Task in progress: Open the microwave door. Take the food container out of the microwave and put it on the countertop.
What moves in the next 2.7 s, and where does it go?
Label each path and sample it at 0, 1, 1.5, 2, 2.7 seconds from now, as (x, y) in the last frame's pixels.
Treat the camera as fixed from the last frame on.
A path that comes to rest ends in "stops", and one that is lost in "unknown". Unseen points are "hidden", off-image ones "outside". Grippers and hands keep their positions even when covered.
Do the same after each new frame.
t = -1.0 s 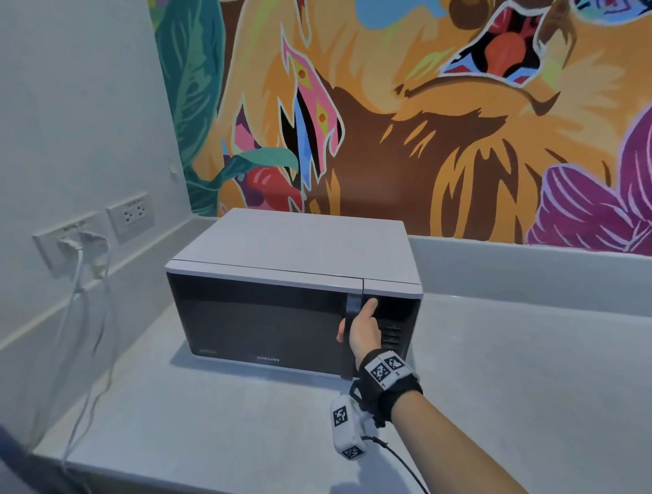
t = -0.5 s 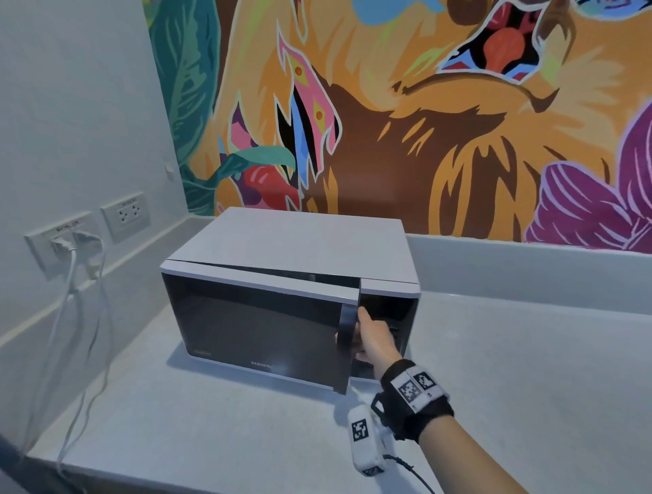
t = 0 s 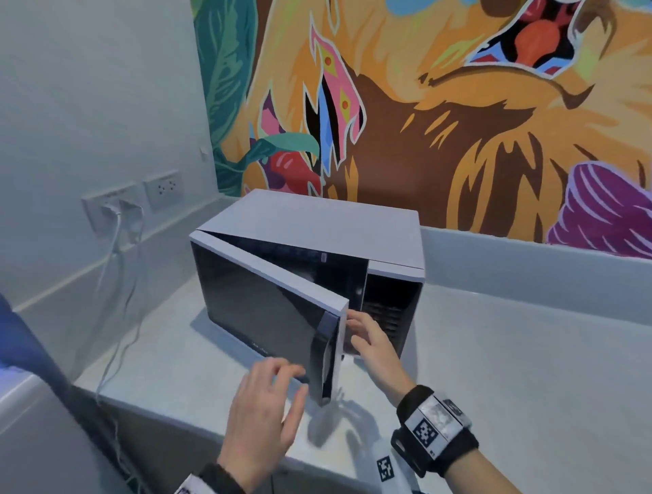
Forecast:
black microwave door: hidden (119, 373) (152, 328) stops
round translucent food container: hidden (291, 281) (291, 285) (289, 287) (427, 411)

